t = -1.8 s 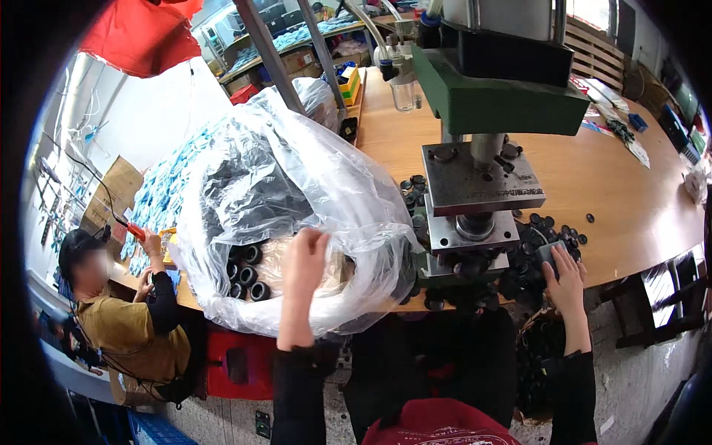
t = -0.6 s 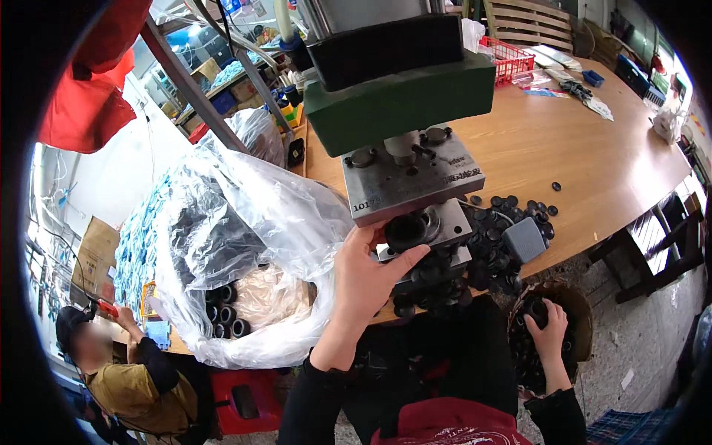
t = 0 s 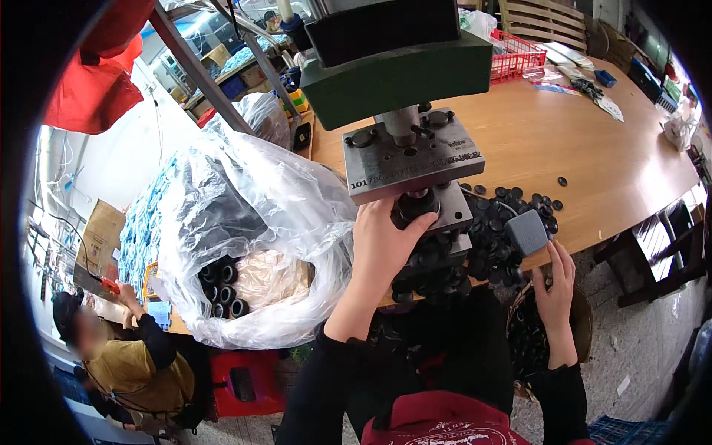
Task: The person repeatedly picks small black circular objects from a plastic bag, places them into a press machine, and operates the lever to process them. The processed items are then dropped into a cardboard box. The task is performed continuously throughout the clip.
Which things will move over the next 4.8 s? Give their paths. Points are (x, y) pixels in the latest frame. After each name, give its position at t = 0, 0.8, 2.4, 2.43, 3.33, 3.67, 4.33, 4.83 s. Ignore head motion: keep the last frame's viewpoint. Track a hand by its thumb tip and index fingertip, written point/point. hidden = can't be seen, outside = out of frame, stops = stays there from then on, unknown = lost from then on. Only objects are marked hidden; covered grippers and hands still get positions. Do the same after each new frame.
black plastic ring: (416, 207) (422, 205) (548, 308) (551, 315) hidden hidden hidden hidden
black plastic ring: hidden hidden (412, 211) (414, 208) (428, 208) (428, 208) (534, 284) hidden
black plastic ring: hidden hidden hidden hidden hidden (239, 274) (405, 215) (418, 206)
left hand: (431, 217)/(406, 192) (437, 216)/(412, 187) (433, 220)/(405, 194) (434, 217)/(408, 192) (246, 271)/(231, 270) (248, 274)/(238, 272) (414, 234)/(392, 205) (438, 212)/(415, 191)
right hand: (540, 271)/(553, 245) (516, 237)/(527, 218) (539, 310)/(560, 288) (546, 316)/(566, 294) (518, 240)/(525, 218) (474, 241)/(488, 206) (521, 287)/(542, 267) (536, 255)/(553, 228)

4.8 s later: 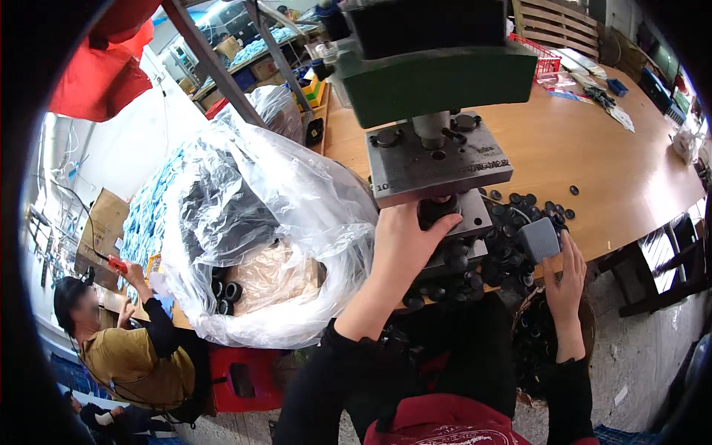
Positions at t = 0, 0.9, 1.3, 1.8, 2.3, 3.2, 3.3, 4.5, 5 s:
black plastic ring: (437, 210) (442, 208) (453, 210) hidden hidden hidden hidden hidden hidden
black plastic ring: hidden (263, 279) (386, 244) (438, 206) (439, 209) hidden hidden (556, 300) hidden
black plastic ring: hidden hidden hidden hidden hidden (293, 269) (300, 278) (435, 224) (438, 207)
left hand: (457, 217)/(434, 194) (270, 293)/(256, 260) (395, 267)/(374, 224) (453, 220)/(432, 188) (438, 243)/(406, 215) (263, 307)/(247, 277) (265, 315)/(248, 282) (433, 248)/(407, 213) (454, 218)/(433, 193)
right hand: (547, 262)/(564, 237) (456, 230)/(484, 192) (446, 230)/(471, 201) (551, 322)/(574, 298) (532, 236)/(542, 221) (462, 188)/(484, 168) (458, 195)/(482, 172) (545, 311)/(564, 286) (550, 277)/(562, 253)

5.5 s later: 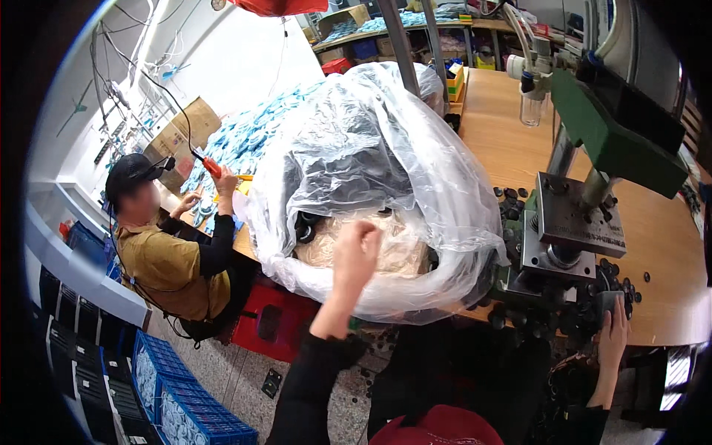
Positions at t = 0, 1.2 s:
left hand: (380, 236)/(374, 230) (295, 250)/(273, 234)
right hand: (608, 311)/(616, 297) (428, 321)/(417, 280)

